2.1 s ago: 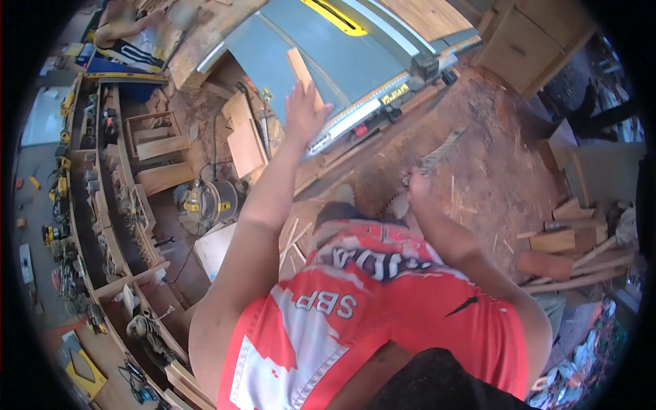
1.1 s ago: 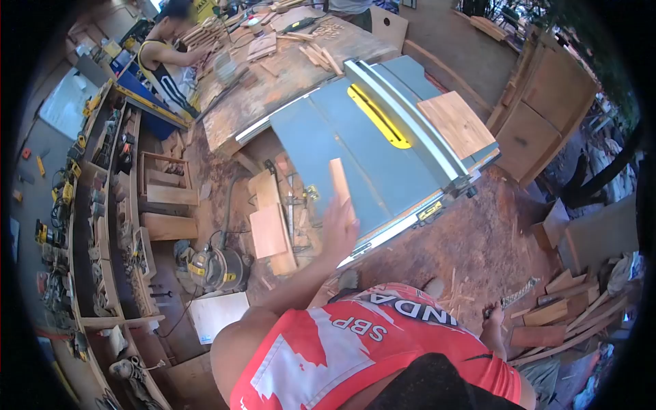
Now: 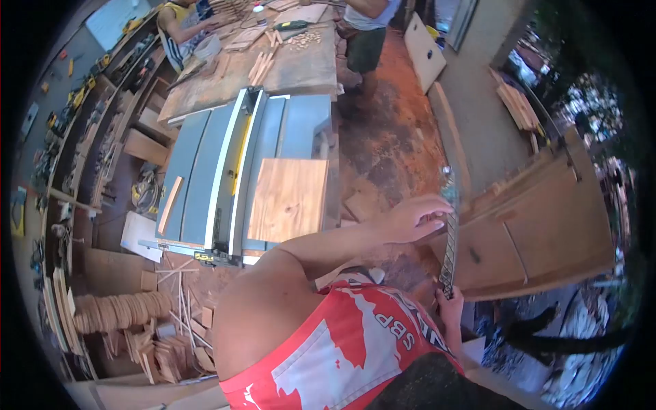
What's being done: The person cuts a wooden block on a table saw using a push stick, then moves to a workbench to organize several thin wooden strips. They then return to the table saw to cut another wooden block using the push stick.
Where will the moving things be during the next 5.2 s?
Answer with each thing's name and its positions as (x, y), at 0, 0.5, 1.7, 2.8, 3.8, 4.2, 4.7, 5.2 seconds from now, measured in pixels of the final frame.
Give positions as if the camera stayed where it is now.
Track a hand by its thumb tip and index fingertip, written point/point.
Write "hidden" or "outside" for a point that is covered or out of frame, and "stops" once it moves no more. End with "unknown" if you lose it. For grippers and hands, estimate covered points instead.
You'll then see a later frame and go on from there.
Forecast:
black lattice push stick: (450, 241) (440, 129) (351, 44) (346, 41) (347, 44) (374, 64) (385, 96) (398, 87)
thin wooden strip: hidden hidden hidden (271, 74) (312, 71) stops
pair of thin wooden strips: hidden hidden hidden (269, 53) (269, 58) (282, 57) (300, 65) (300, 65)
pair of thin wooden strips: hidden hidden (257, 61) (257, 61) (257, 61) (257, 61) (263, 60) (290, 76)
left hand: (437, 220)/(447, 205) (376, 89)/(372, 78) (280, 34)/(278, 36) (277, 69)/(271, 67) (269, 62)/(263, 57) (284, 65)/(276, 63) (266, 64)/(260, 65) (273, 40)/(265, 40)
right hand: (437, 289)/(440, 290) (456, 171)/(458, 171) (376, 51)/(378, 51) (370, 49)/(371, 50) (371, 53)/(371, 53) (397, 71)/(397, 71) (394, 100)/(399, 104) (406, 93)/(407, 97)

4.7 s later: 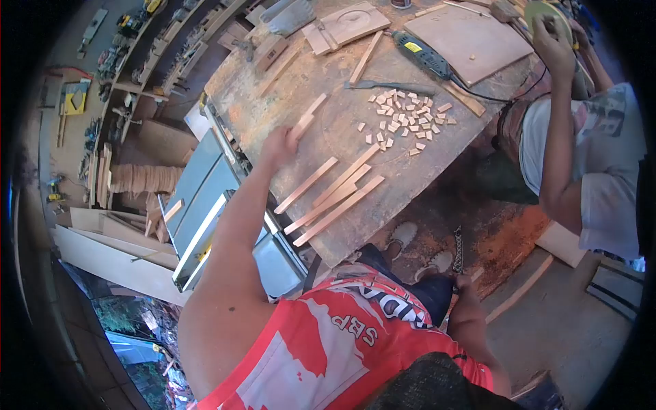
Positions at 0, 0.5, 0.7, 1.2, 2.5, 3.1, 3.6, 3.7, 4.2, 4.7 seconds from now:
black lattice push stick: (458, 251) (475, 266) (490, 267) (486, 269) (420, 272) (431, 290) (439, 285) (439, 277) (440, 264) (437, 264)
pair of thin wooden strips: (303, 122) (316, 186) stops
thin wooden strip: (366, 57) (366, 57) (366, 51) (313, 160) (311, 171) stops
left hand: (298, 139)/(295, 130) (353, 80)/(344, 68) (351, 67)/(349, 57) (290, 175)/(292, 168) (279, 262)/(269, 252) (279, 261)/(270, 251) (279, 110)/(273, 102) (270, 93)/(266, 88) (267, 80)/(274, 75) (270, 77)/(276, 71)
right hand: (452, 271)/(456, 275) (466, 286)/(463, 287) (478, 296)/(475, 298) (477, 305)/(477, 305) (428, 304)/(434, 298) (434, 317)/(440, 317) (445, 317)/(451, 314) (443, 311)/(450, 310) (442, 295)/(447, 298) (436, 296)/(445, 299)

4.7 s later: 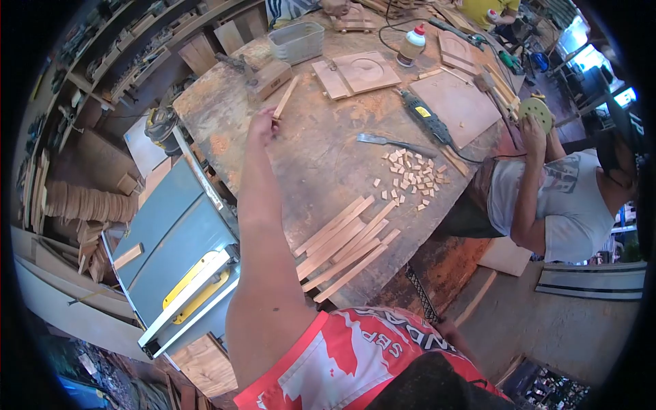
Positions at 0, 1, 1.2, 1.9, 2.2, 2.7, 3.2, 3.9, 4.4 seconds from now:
black lattice push stick: (422, 295) (397, 331) (371, 350) (307, 369) (234, 390) (113, 351) (105, 292) (129, 323) (137, 346)
narrow wooden block: (128, 256) (128, 256) (128, 256) (128, 256) (128, 256) (128, 256) (128, 256) (132, 292) (153, 324)
left hand: (271, 109)/(277, 103) (304, 362)/(311, 349) (300, 402)/(299, 395) outside outside (139, 386)/(140, 384) (106, 305)/(107, 301) (128, 294)/(133, 291) (150, 329)/(154, 324)
right hand: (429, 321)/(434, 322) (406, 351)/(410, 349) (387, 366)/(392, 363) (328, 377)/(330, 374) (252, 392)/(251, 386) (140, 375)/(139, 367) (126, 335)/(131, 330) (132, 333)/(140, 334) (134, 340)/(140, 341)

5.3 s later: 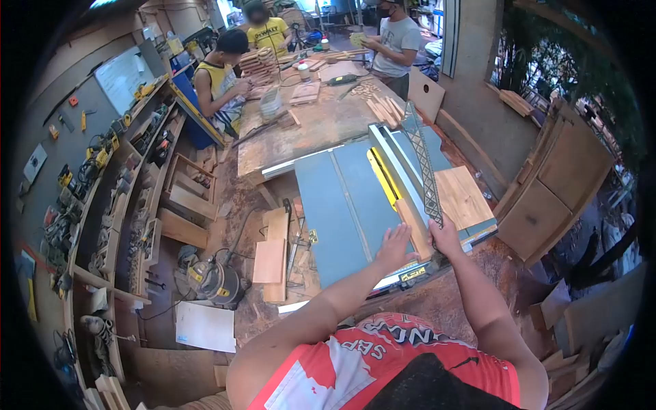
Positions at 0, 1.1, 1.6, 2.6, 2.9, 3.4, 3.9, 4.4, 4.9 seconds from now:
black lattice push stick: (423, 164) (426, 169) (450, 190) (430, 175) (440, 177) (448, 183) (479, 214) (426, 297) (391, 290)
right hand: (430, 218)/(430, 219) (430, 217)/(431, 219) (441, 219)/(441, 222) (433, 230)/(431, 230) (437, 227)/(436, 229) (441, 225)/(440, 229) (453, 256)/(453, 259) (407, 302)/(407, 303) (379, 289)/(377, 285)

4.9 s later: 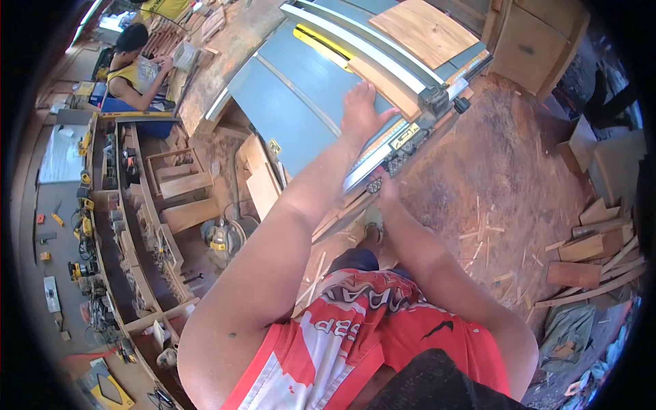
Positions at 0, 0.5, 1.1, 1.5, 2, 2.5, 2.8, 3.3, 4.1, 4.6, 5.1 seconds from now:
black lattice push stick: (395, 164) hidden hidden hidden hidden hidden hidden hidden hidden hidden (435, 198)
right hand: (381, 168)/(378, 164) (383, 166)/(380, 165) (383, 164)/(380, 163) (381, 161)/(378, 161) (383, 160)/(378, 162) (382, 162)/(379, 162) (383, 162)/(377, 160) (384, 165)/(382, 162) (383, 163)/(375, 162) (384, 161)/(384, 164) (429, 196)/(425, 199)

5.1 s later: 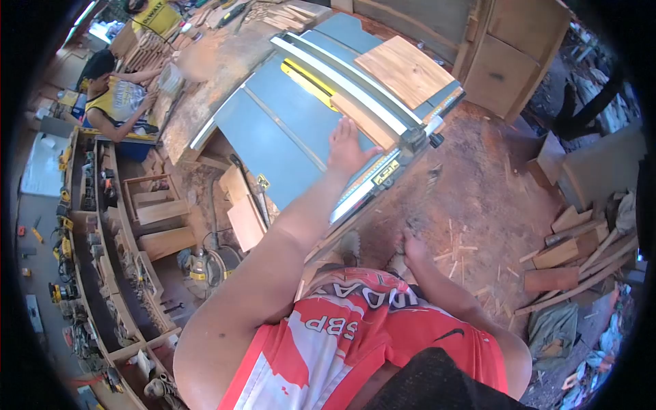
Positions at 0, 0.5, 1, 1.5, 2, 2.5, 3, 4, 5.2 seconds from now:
black lattice push stick: (412, 225) (426, 174) (408, 160) (400, 152) (392, 149) (384, 139) (366, 132) (342, 110) (281, 61)
narrow wooden block: (364, 121) (355, 119) (348, 118) (343, 115) (337, 112) (323, 117) (313, 116) (290, 100) (285, 81)
left hand: (380, 147)/(349, 117) (376, 142)/(342, 112) (372, 137)/(340, 109) (370, 138)/(359, 125) (372, 141)/(356, 122) (383, 186)/(382, 171) (365, 214)/(364, 211) (362, 204)/(361, 198) (364, 209)/(367, 202)
right hand: (407, 225)/(403, 227) (476, 228)/(467, 199) (465, 211)/(443, 176) (460, 203)/(434, 166) (450, 194)/(425, 161) (437, 179)/(417, 149) (426, 157)/(399, 130) (394, 135)/(376, 111) (310, 61)/(295, 55)

